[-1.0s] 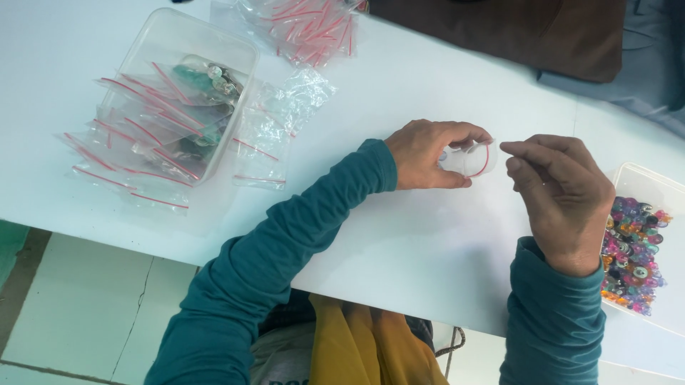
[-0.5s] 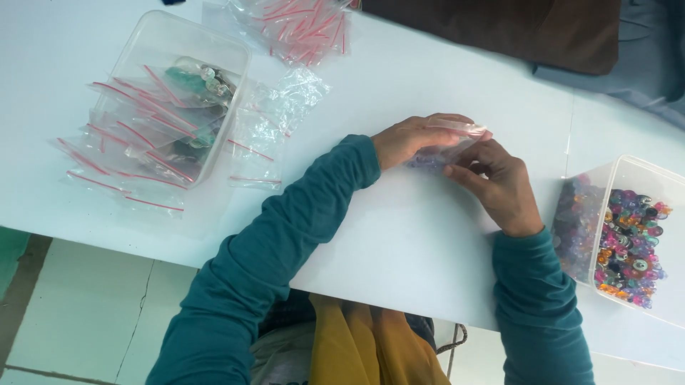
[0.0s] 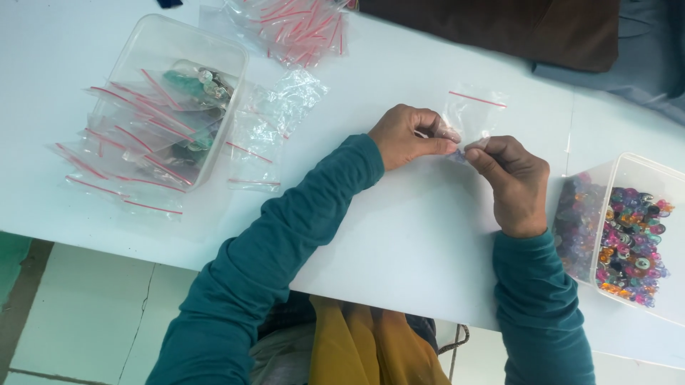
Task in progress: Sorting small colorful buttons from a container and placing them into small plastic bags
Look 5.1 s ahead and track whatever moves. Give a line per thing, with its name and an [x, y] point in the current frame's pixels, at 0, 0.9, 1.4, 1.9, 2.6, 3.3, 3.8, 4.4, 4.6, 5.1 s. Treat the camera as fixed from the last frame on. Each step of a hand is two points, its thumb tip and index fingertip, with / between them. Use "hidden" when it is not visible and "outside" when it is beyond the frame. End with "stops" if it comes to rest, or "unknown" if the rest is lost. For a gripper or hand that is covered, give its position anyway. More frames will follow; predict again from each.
small clear zip bag with purple buttons: [471, 126] [480, 140] [469, 135] [475, 147] [478, 156] [471, 139] [480, 136] [484, 140] [478, 142] [478, 145]
left hand: [456, 149]/[451, 144] [455, 148]/[454, 145] [464, 155]/[458, 148] [463, 169]/[454, 163] [462, 172]/[452, 170] [462, 160]/[457, 157] [459, 153]/[456, 148] [461, 158]/[455, 156] [468, 155]/[462, 146] [466, 156]/[447, 156]
right hand: [465, 149]/[467, 150] [454, 148]/[459, 145] [456, 145]/[458, 138] [458, 148]/[461, 144] [456, 149]/[463, 144] [462, 151]/[465, 152] [453, 148]/[459, 144] [488, 147]/[492, 148] [476, 152]/[482, 151] [486, 149]/[492, 148]

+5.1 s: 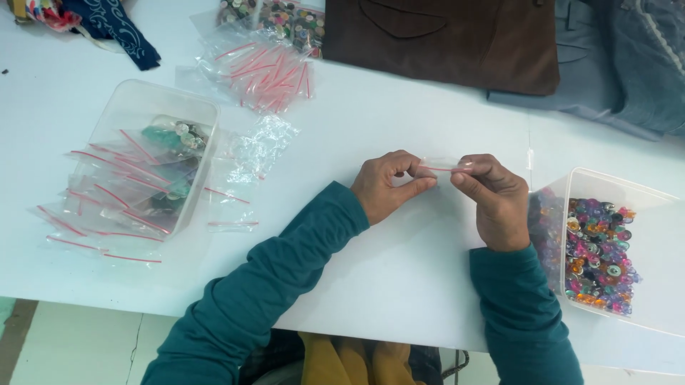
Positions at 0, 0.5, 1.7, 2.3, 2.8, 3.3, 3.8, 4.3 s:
small clear zip bag with purple buttons: [444, 171] [442, 174] [439, 173] [447, 172] [450, 175] [457, 180] [426, 177] [341, 164]
left hand: [434, 183]/[417, 183] [435, 180]/[427, 178] [424, 164]/[422, 160] [424, 169]/[423, 164] [428, 173]/[427, 168] [432, 177]/[431, 173] [420, 158]/[417, 153] [310, 150]/[311, 147]
right hand: [453, 174]/[458, 172] [450, 178]/[456, 177] [468, 169]/[471, 168] [472, 169]/[469, 164] [472, 167]/[476, 167] [443, 185]/[450, 176] [413, 195]/[417, 190] [353, 165]/[355, 154]

